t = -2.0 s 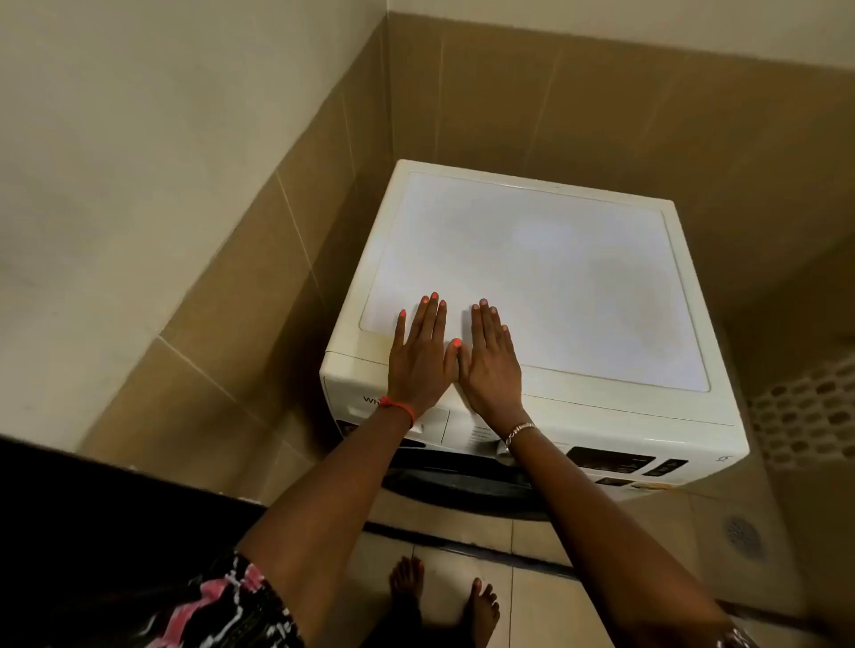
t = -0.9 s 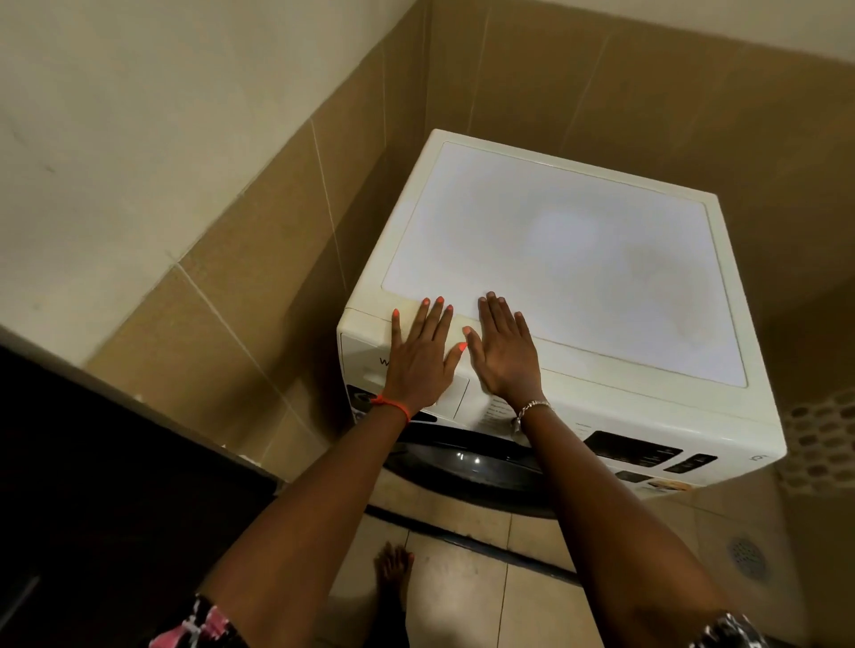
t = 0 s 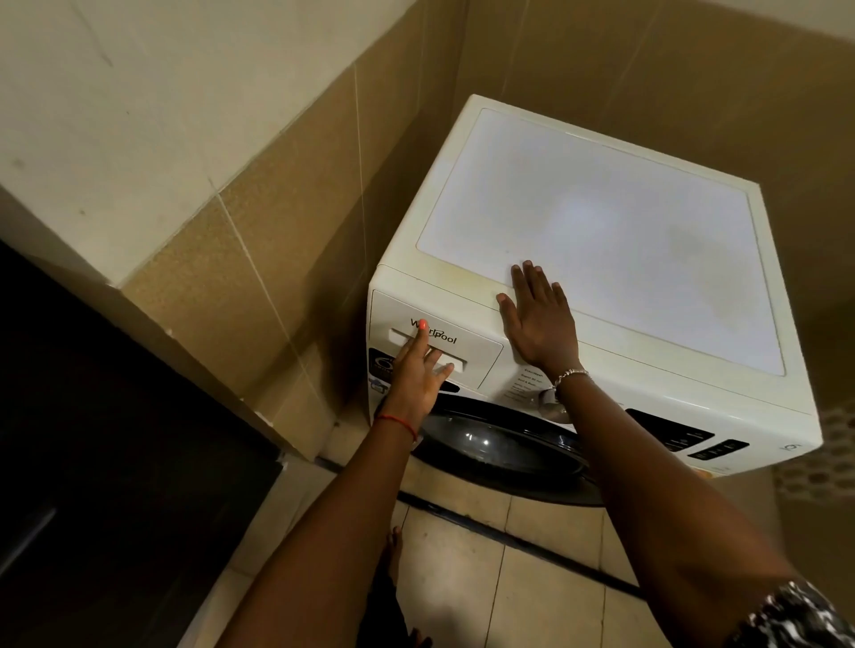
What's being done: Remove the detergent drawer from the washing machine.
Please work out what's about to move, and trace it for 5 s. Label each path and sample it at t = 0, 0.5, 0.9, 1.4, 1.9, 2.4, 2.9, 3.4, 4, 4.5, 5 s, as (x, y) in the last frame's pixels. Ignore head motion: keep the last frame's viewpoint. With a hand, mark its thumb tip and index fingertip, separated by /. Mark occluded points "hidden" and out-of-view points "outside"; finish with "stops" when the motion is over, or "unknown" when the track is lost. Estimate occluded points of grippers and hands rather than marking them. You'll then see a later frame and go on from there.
white plastic detergent drawer: (436, 345) (433, 347) (427, 356) (420, 375) (418, 392) (415, 388) (413, 385) (412, 384) (392, 438) (415, 518) (706, 536)
left hand: (427, 325)/(430, 326) (430, 327)/(434, 322) (414, 367)/(415, 359) (399, 407)/(402, 397) (398, 421)/(397, 413) (393, 414)/(395, 413) (396, 420)/(391, 410) (394, 422)/(387, 410) (347, 500)/(349, 483) (339, 580)/(353, 560) (622, 549)/(598, 522)
right hand: (505, 297)/(518, 266) (506, 296)/(519, 266) (506, 296)/(520, 266) (514, 333)/(532, 299) (514, 368)/(535, 331) (468, 390)/(468, 347) (471, 387)/(461, 337) (468, 384)/(460, 338) (474, 419)/(480, 362) (545, 438)/(556, 404) outside

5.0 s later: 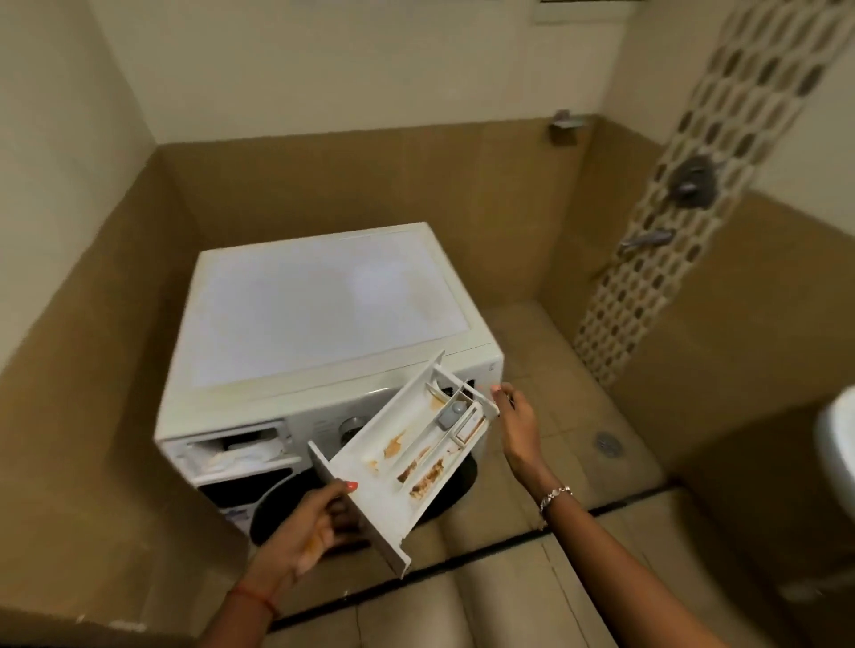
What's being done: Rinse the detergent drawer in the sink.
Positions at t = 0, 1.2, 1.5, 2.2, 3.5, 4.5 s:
white plastic detergent drawer: (407, 454) outside outside outside outside outside
left hand: (361, 496)/(366, 491) outside outside outside outside outside
right hand: (493, 389)/(487, 388) outside outside outside outside outside

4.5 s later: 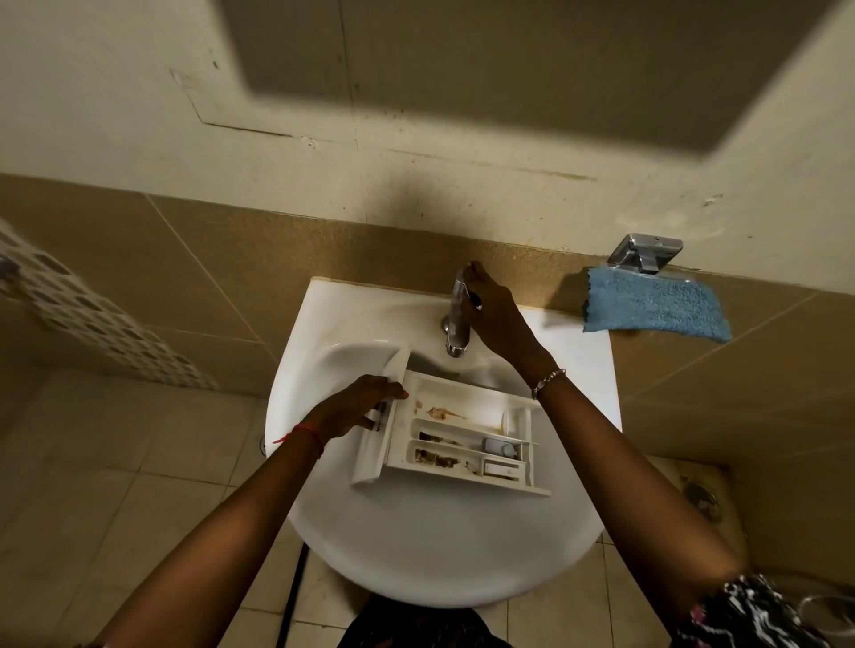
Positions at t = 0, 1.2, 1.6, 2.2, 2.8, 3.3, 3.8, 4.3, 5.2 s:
left hand: (405, 393)/(397, 384) (409, 390)/(398, 386) (403, 385)/(400, 390) (397, 387)/(395, 383) (400, 385)/(398, 383) (400, 386)/(404, 386) (402, 383)/(401, 383) (402, 383)/(400, 378) (408, 377)/(394, 374)
right hand: (464, 300)/(462, 268) (464, 351)/(455, 350) (429, 367)/(414, 368) (446, 361)/(440, 356) (446, 384)/(440, 393) (463, 407)/(476, 426) (426, 383)/(419, 395) (474, 414)/(482, 422) (452, 351)/(442, 349)

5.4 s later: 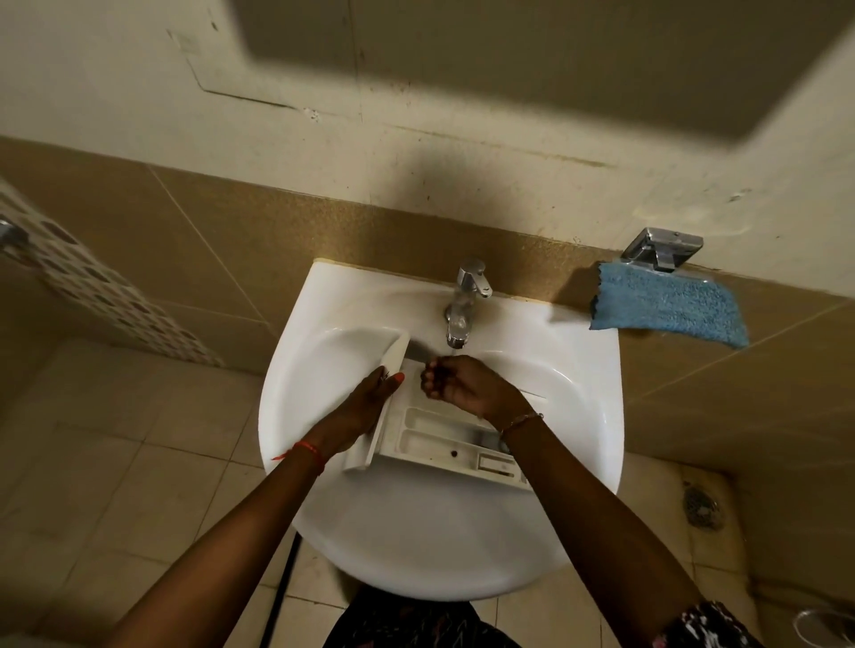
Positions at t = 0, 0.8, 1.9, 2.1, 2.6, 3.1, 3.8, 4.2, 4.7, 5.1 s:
left hand: (409, 360)/(395, 361) (400, 369)/(397, 366) (399, 371)/(388, 361) (400, 372)/(390, 364) (407, 367)/(395, 361) (400, 374)/(406, 375) (396, 369)/(407, 377) (393, 361)/(400, 385) (384, 371)/(399, 385) (379, 369)/(388, 387)
right hand: (432, 365)/(428, 369) (412, 420)/(418, 433) (450, 398)/(447, 422) (459, 350)/(448, 350) (416, 437)/(413, 452) (410, 453)/(418, 471) (459, 344)/(447, 340) (415, 388)/(393, 404) (448, 341)/(437, 336) (398, 402)/(397, 366)

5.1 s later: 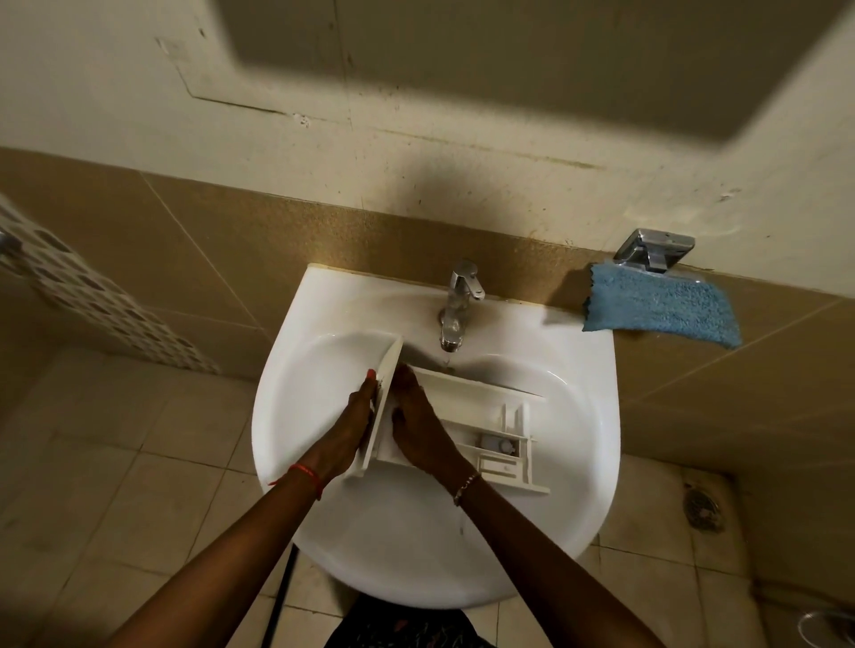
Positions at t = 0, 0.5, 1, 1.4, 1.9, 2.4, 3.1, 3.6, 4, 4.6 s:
white plastic detergent drawer: (450, 424) (449, 424) (444, 426) (446, 431) (452, 429) (447, 423) (429, 411) (419, 415) (448, 412) (436, 416)
left hand: (373, 374)/(382, 392) (390, 369)/(386, 388) (389, 369)/(387, 390) (380, 378)/(397, 396) (400, 383)/(401, 399) (362, 465)/(380, 405) (337, 447)/(374, 387) (356, 398)/(375, 390) (355, 386)/(377, 381) (370, 409)/(368, 392)
right hand: (392, 406)/(391, 371) (399, 486)/(390, 434) (448, 349)/(438, 348) (410, 393)/(396, 417) (525, 415)/(524, 425) (556, 448)/(549, 427) (464, 351)/(445, 350) (469, 361)/(470, 355) (390, 388)/(390, 390) (526, 400)/(512, 418)

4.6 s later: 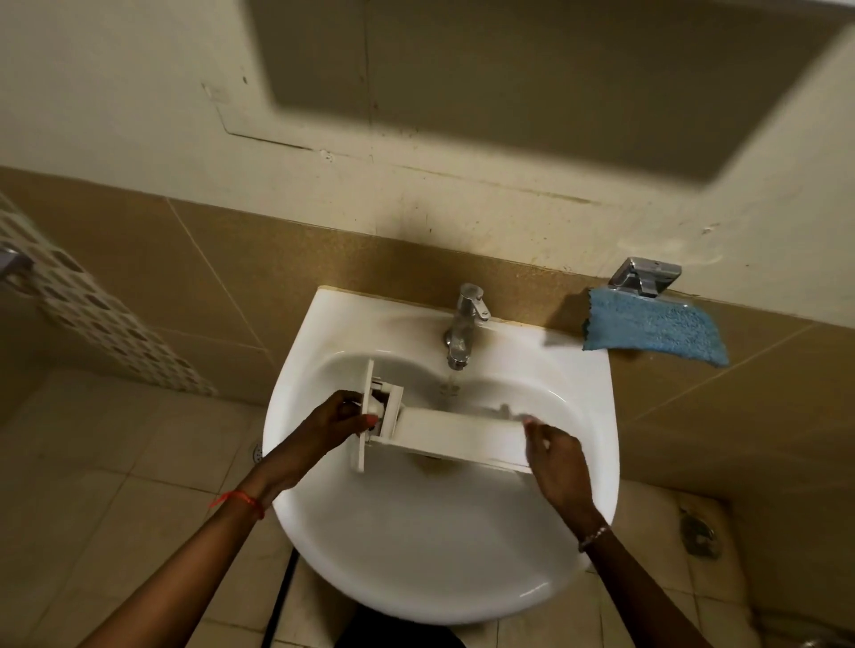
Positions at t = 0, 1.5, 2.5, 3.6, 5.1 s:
white plastic detergent drawer: (445, 432) (432, 454) (432, 455) (428, 456) (436, 453)
left hand: (385, 422)/(380, 407) (361, 515)/(369, 460) (357, 511)/(364, 456) (357, 402)/(361, 377) (365, 401)/(377, 392)
right hand: (529, 416)/(516, 435) (477, 397)/(475, 403) (465, 368)/(451, 374) (461, 377)/(451, 371) (492, 405)/(496, 412)

